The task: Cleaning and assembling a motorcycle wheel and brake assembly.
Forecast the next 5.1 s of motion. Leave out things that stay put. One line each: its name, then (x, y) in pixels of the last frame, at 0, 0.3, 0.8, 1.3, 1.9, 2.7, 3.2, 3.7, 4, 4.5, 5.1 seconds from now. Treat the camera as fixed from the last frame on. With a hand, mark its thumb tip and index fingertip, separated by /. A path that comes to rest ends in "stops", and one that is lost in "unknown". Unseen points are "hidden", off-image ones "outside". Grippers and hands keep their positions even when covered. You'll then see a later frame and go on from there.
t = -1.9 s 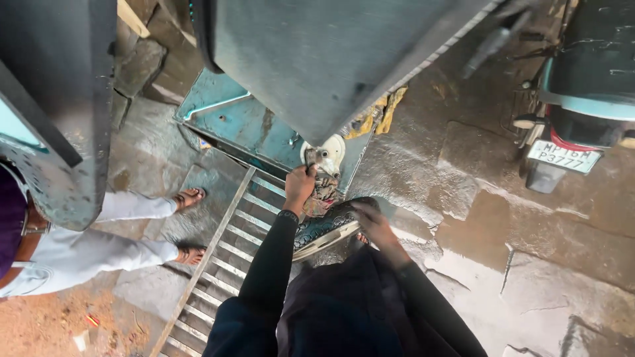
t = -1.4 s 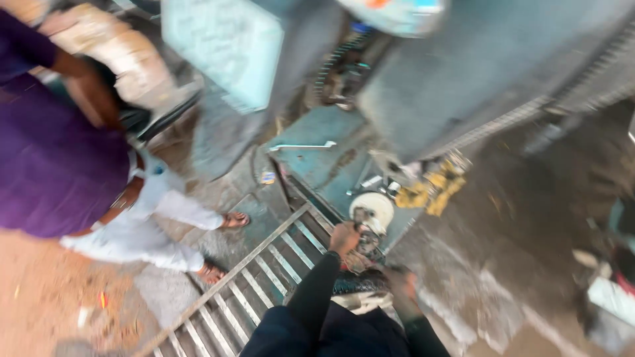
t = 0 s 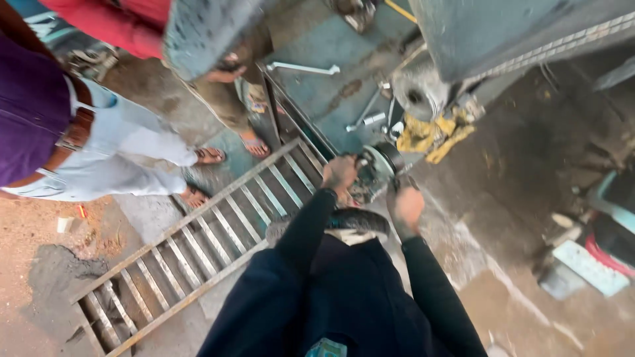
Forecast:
round metal drum brake panel with shoes: (378, 164) (380, 159) (374, 168) (377, 187) (378, 174) (382, 177) (385, 177) (383, 183) (388, 177) (393, 179) (394, 182)
small dark piece of sandpaper: (401, 183) (399, 178) hidden hidden hidden hidden hidden hidden hidden (404, 192) (414, 187)
left hand: (358, 164)/(354, 162) (363, 158)/(357, 155) (366, 165)/(357, 156) (365, 175)/(363, 165) (333, 222)/(342, 228) (315, 263)/(321, 252) (334, 226)/(331, 214) (383, 213)/(373, 205) (396, 184)/(385, 176) (401, 183)/(387, 180) (386, 190)/(383, 175)
right hand: (392, 185)/(398, 184) (388, 179)/(395, 175) (389, 189)/(396, 187) (378, 190)/(388, 191) (390, 162)/(397, 163) (399, 155)/(402, 159) (400, 153)/(404, 160) (391, 162)/(396, 158) (400, 168)/(406, 169) (396, 191)/(403, 191) (408, 185)/(410, 186)

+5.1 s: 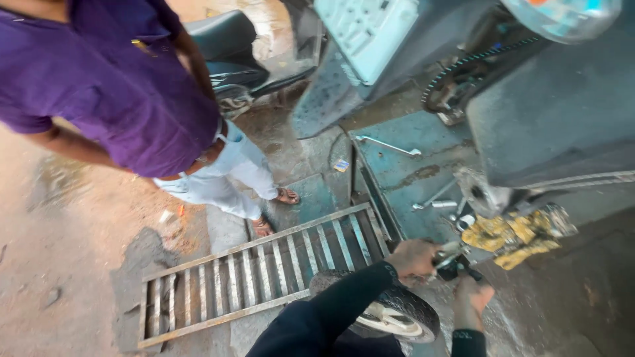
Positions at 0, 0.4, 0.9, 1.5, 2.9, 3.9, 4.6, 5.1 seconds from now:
round metal drum brake panel with shoes: (449, 261) (440, 254) (450, 253) (448, 251) (448, 239) (442, 246) stops
small dark piece of sandpaper: (470, 274) (459, 289) (460, 266) (456, 264) (457, 238) (453, 248) (452, 241) (470, 271)
left hand: (437, 265)/(439, 249) (428, 256)/(426, 251) (441, 263)/(429, 246) (437, 261)/(435, 245) (437, 262)/(434, 248) (443, 271)/(428, 254) (441, 268)/(429, 254) (432, 262)/(425, 249)
right hand: (463, 270)/(465, 272) (473, 287)/(466, 281) (457, 262)/(461, 260) (454, 256)/(458, 258) (452, 238)/(456, 239) (450, 245)/(451, 245) (449, 235)/(451, 236) (475, 262)/(475, 260)

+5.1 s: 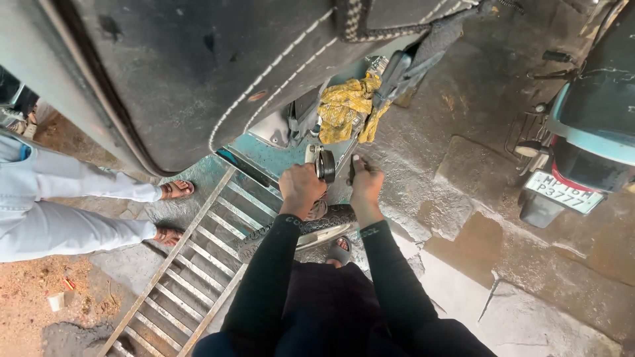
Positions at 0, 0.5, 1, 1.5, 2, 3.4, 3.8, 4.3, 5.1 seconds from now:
round metal drum brake panel with shoes: (321, 164) (320, 159) (324, 166) (323, 166) (325, 160) (326, 157) (325, 144) (322, 143) (326, 146)
small dark piece of sandpaper: (354, 168) (335, 147) (336, 154) (343, 166) (340, 146) (347, 160) (347, 152) (345, 145) (343, 133)
left hand: (320, 183)/(309, 175) (321, 184)/(312, 176) (322, 183)/(313, 175) (324, 181)/(313, 172) (323, 183)/(315, 173) (326, 172)/(316, 165) (324, 163)/(317, 155) (324, 157)/(315, 148) (327, 151)/(312, 148)
right hand: (353, 159)/(353, 155) (330, 151)/(331, 149) (333, 151)/(331, 148) (338, 157)/(336, 158) (334, 145)/(333, 144) (341, 151)/(340, 150) (340, 147)/(344, 150) (344, 149)/(343, 148) (342, 132)/(343, 132)

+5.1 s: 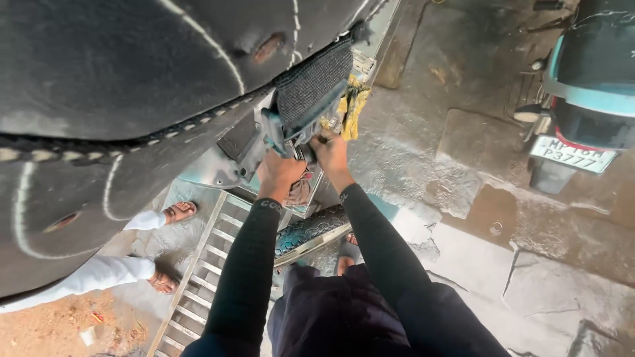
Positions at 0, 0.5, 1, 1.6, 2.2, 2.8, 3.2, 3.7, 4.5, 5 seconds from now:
round metal drum brake panel with shoes: (303, 156) (303, 149) (298, 150) (297, 161) (296, 170) (297, 172) (299, 175) (297, 169) (296, 177) (295, 169)
small dark piece of sandpaper: (317, 141) (313, 143) (321, 157) (321, 159) (321, 162) (314, 160) (316, 160) (316, 160) (314, 170) (309, 148)
left hand: (304, 161)/(290, 160) (303, 163)/(288, 151) (304, 164)/(280, 142) (289, 175)/(285, 171) (306, 189)/(289, 183) (308, 188)/(292, 183) (308, 185)/(293, 181) (305, 186)/(292, 182) stops
right hand: (316, 140)/(317, 140) (317, 148)/(319, 143) (313, 150)/(317, 146) (310, 158)/(314, 163) (311, 158)/(317, 160) (308, 157)/(312, 155) (309, 158)/(314, 158) (311, 160)/(315, 161) (306, 162)/(312, 161) (308, 152)/(313, 148)

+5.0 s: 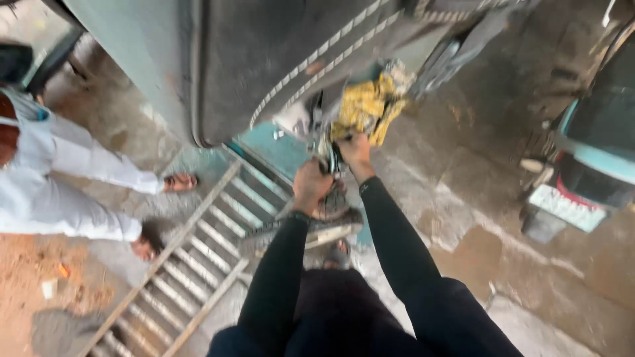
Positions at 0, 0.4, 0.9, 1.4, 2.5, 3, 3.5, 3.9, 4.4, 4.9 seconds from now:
small dark piece of sandpaper: (341, 140) (345, 145) (363, 147) (352, 158) (350, 158) (345, 147) (348, 152) (349, 157) (354, 149) (351, 142)
right hand: (340, 144)/(345, 141) (340, 144)/(345, 142) (360, 138)/(360, 141) (344, 154)/(346, 149) (350, 152)/(347, 149) (343, 148)/(342, 141) (345, 154)/(346, 148) (345, 155)/(345, 150) (346, 150)/(344, 144) (346, 143)/(347, 138)

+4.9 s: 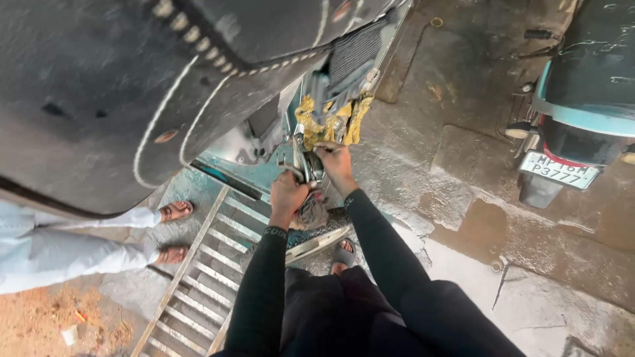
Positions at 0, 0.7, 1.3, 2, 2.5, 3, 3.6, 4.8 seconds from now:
small dark piece of sandpaper: (321, 148) (320, 152) (332, 165) (335, 164) (325, 159) (330, 159) (328, 152) (332, 165)
right hand: (316, 150)/(316, 145) (316, 154)/(316, 149) (323, 161)/(324, 155) (329, 161)/(329, 157) (319, 157)/(319, 153) (324, 159)/(324, 155) (324, 153)/(324, 149) (326, 163)/(328, 159)

